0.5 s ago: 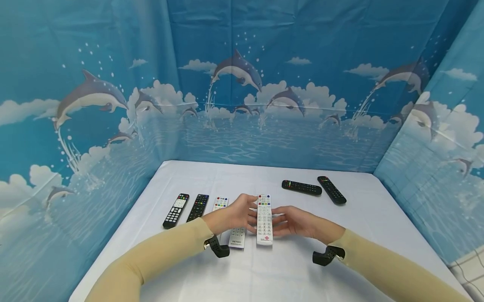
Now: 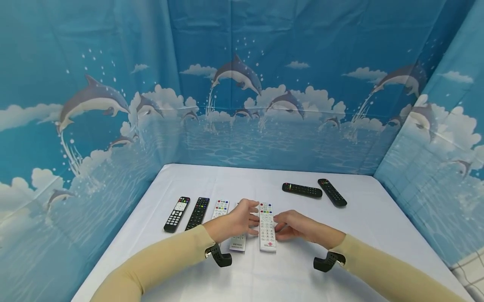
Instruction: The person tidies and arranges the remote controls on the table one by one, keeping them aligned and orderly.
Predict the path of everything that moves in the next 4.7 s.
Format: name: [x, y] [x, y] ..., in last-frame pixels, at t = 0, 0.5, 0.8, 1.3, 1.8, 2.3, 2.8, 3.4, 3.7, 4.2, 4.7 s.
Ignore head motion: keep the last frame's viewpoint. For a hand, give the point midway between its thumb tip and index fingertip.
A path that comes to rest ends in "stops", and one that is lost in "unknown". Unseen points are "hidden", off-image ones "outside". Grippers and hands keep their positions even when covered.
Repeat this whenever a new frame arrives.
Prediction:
white remote control with red logo: [266, 227] [263, 228] [262, 229] [261, 230] [260, 239] stops
left hand: [266, 207] [263, 208] [262, 209] [261, 211] [261, 211] [267, 191] [286, 178] [297, 191] stops
right hand: [280, 220] [278, 220] [277, 221] [277, 222] [279, 222] [285, 202] [302, 176] [308, 175] [309, 180] [313, 187] [309, 190]

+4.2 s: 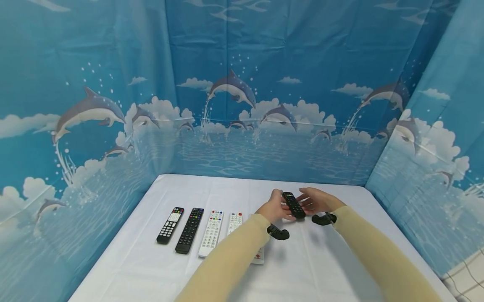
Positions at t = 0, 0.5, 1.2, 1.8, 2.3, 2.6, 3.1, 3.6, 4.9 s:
black rounded remote control: [293, 205] [289, 207] [285, 204] [279, 214] [276, 229] [275, 237] [275, 239] [273, 230] [273, 230]
left hand: [292, 196] [290, 198] [285, 194] [281, 203] [278, 216] [277, 219] [276, 219] [274, 216] [303, 186]
right hand: [306, 196] [303, 199] [300, 196] [296, 204] [294, 220] [293, 226] [293, 229] [295, 228] [340, 187]

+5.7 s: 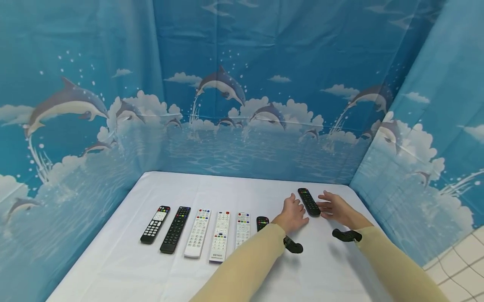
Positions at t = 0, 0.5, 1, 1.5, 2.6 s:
black rounded remote control: [309, 202] [308, 206] [306, 208] [304, 212] [293, 211]
left hand: [305, 198] [299, 197] [298, 197] [303, 203] [292, 201]
right hand: [329, 194] [329, 201] [323, 203] [319, 206] [304, 205]

